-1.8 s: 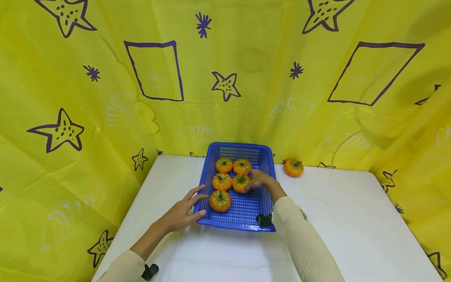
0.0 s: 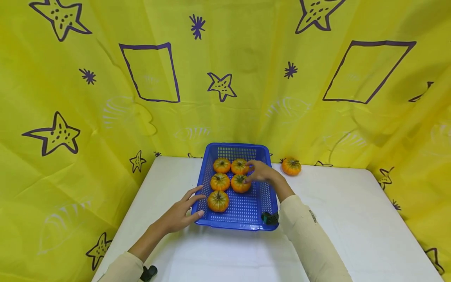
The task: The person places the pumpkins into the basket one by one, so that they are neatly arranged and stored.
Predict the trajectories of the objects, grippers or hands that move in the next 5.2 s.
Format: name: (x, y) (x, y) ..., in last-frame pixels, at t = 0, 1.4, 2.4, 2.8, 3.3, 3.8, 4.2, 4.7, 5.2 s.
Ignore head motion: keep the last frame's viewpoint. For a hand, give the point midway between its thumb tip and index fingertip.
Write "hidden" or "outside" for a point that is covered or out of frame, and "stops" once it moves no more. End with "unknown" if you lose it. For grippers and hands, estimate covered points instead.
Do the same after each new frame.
right hand: (248, 174) (294, 162) (301, 166) (298, 167) (298, 168) (299, 169) (299, 170) (301, 169) (300, 166)

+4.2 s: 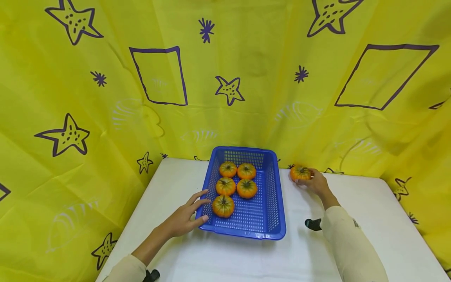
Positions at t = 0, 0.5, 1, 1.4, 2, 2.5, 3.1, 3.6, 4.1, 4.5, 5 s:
small orange pumpkin: (300, 174) (302, 174) (303, 171) (304, 171) (308, 169) (300, 166) (286, 165) (275, 163) (265, 162) (260, 164) (257, 165)
right hand: (307, 176) (310, 175) (309, 172) (310, 170) (315, 168) (307, 166) (294, 165) (282, 162) (271, 161) (264, 163) (261, 165)

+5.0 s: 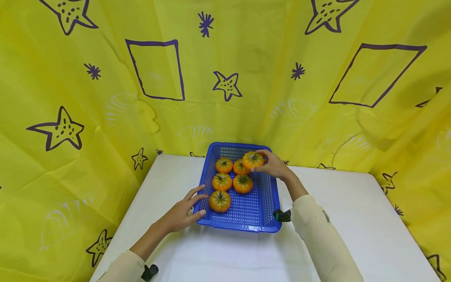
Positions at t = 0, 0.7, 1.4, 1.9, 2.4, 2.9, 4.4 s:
small orange pumpkin: (242, 184) (242, 184) (242, 185) (240, 192) (240, 192) (240, 196) (242, 203)
small orange pumpkin: (253, 161) (252, 165) (249, 170) (247, 174) (246, 174) (244, 176) (241, 183)
right hand: (257, 161) (255, 165) (254, 170) (251, 174) (251, 173) (250, 175) (249, 183)

